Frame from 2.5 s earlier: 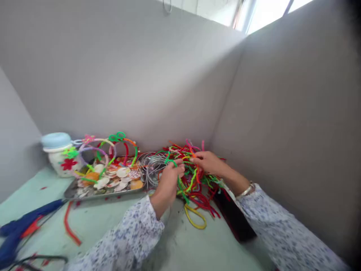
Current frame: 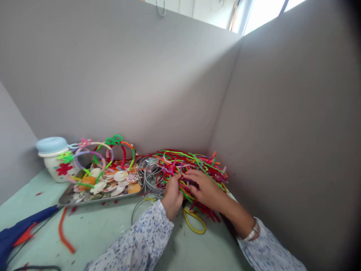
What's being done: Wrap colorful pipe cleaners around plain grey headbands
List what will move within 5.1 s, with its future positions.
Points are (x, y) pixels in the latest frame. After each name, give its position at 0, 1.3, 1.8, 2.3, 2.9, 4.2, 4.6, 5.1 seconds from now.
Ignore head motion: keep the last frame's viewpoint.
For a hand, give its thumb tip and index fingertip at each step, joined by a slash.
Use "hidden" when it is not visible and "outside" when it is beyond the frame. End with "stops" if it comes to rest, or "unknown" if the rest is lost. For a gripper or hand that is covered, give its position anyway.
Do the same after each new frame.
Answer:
pale pink pipe cleaner: hidden (197, 146) (210, 138) (235, 120) (219, 144) (149, 186) (170, 185) (167, 189)
bunch of colorful pipe cleaners: (193, 173) (194, 179) hidden hidden (195, 178) (193, 183) stops
left hand: (184, 173)/(183, 173) (189, 168)/(189, 170) unknown
right hand: (193, 186)/(182, 177) (198, 149)/(197, 150) (210, 136)/(209, 136) (231, 127)/(231, 126) (224, 137)/(226, 140) (150, 219)/(147, 223) (155, 213)/(156, 220) (155, 220)/(155, 229)

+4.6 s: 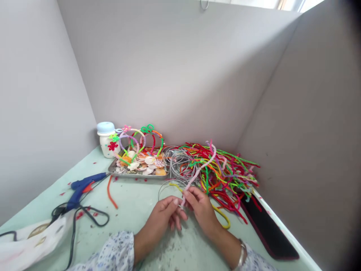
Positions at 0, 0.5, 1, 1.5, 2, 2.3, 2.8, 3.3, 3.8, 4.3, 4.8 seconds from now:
pale pink pipe cleaner: (199, 171) (196, 173) (196, 175) (195, 179) (196, 178) (198, 177) (200, 177) (199, 178) (201, 182) (201, 182) (186, 220)
left hand: (181, 198)/(184, 206) (186, 212)/(183, 217) (187, 219)/(182, 234) (192, 226)/(189, 232) (191, 220)/(195, 228) (187, 213)/(192, 223) (191, 220)/(190, 228) (193, 220)/(188, 227) (192, 219)/(189, 228) (192, 220)/(191, 230) (190, 216)/(189, 225)
right hand: (185, 191)/(184, 199) (184, 197)/(184, 205) (184, 201)/(184, 208) (185, 203)/(186, 211) (187, 197)/(188, 207) (191, 193)/(192, 203) (193, 192)/(192, 201) (191, 195)/(190, 204) (195, 191)/(190, 197) (194, 190)/(191, 198) (196, 189)/(191, 193)

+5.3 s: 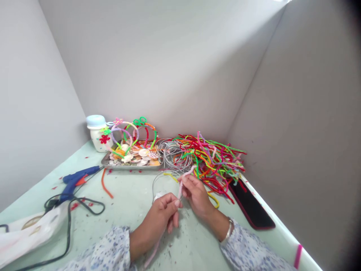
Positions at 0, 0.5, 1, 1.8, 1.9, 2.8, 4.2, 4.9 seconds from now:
pale pink pipe cleaner: (171, 218) (170, 222) (168, 226) (161, 230) (160, 231) (162, 229) (167, 210) (170, 209)
left hand: (182, 199)/(180, 209) (184, 201)/(180, 207) (183, 199)/(182, 206) (180, 198)/(183, 207) (180, 197)/(183, 207) (181, 198)/(184, 207) (179, 191)/(183, 203) (181, 194)/(184, 202)
right hand: (183, 177)/(179, 181) (184, 176)/(183, 183) (179, 181)/(177, 185) (188, 173)/(186, 176) (188, 172)/(187, 176) (191, 168)/(190, 175) (192, 168)/(191, 173) (198, 164)/(195, 166)

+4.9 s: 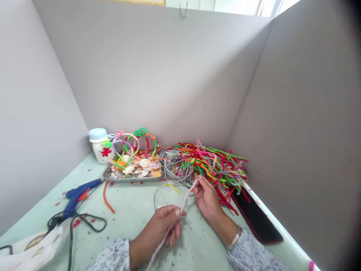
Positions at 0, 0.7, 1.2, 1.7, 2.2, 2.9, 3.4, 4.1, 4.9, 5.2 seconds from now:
pale pink pipe cleaner: (172, 225) (178, 212) (186, 201) (177, 167) (164, 169) (165, 164) (203, 170) (210, 175) (234, 185) (221, 196)
plain grey headband: (170, 196) (170, 196) (170, 196) (170, 196) (170, 196) (170, 196) (170, 196) (170, 196) (168, 195) (169, 186)
green pipe cleaner: hidden hidden (191, 192) (191, 192) (186, 183) hidden hidden hidden hidden hidden
left hand: (182, 209)/(187, 216) (179, 205)/(185, 215) (178, 202)/(183, 213) (167, 191)/(168, 196) (160, 189)/(161, 194) (162, 192)/(164, 197) (169, 195)/(174, 201) (172, 200)/(172, 213) (169, 207)/(172, 211) (164, 196)/(165, 198)
right hand: (199, 176)/(196, 177) (206, 169)/(205, 170) (216, 162)/(214, 163) (189, 184)/(190, 180) (190, 188)/(189, 194) (203, 157)/(201, 159) (183, 182)/(182, 190) (176, 200)/(176, 205) (188, 188)/(187, 190) (183, 194)/(184, 195)

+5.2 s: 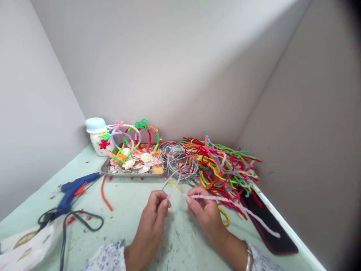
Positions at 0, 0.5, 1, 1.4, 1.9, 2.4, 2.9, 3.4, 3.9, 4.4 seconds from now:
pale pink pipe cleaner: (235, 203) (225, 215) (224, 217) (224, 220) (225, 221) stops
plain grey headband: (172, 184) (174, 187) (174, 187) (174, 189) (174, 190) (174, 191) (173, 192) (174, 191) (173, 191) (171, 189)
left hand: (167, 199)/(169, 201) (172, 200)/(172, 200) (173, 200)/(174, 202) (171, 201)/(173, 201) (171, 201)/(173, 201) (172, 201)/(174, 200) (172, 202)/(176, 202) (175, 202)/(177, 205) (176, 200)/(175, 213) (176, 199)/(172, 210)
right hand: (188, 198)/(190, 198) (181, 205)/(181, 205) (181, 205)/(182, 206) (181, 207)/(182, 208) (181, 208)/(182, 208) (182, 209)/(182, 210) (182, 208)/(183, 209) (183, 204)/(181, 199) (182, 204)/(181, 201) (180, 208)/(181, 209)

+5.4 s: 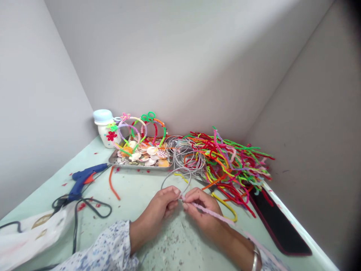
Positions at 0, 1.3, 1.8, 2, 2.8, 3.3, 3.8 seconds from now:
left hand: (181, 192)/(174, 200) (181, 192)/(178, 197) (181, 189)/(174, 199) (181, 190)/(174, 199) (183, 192)/(181, 200) (185, 193)/(182, 201) (181, 194)/(179, 202)

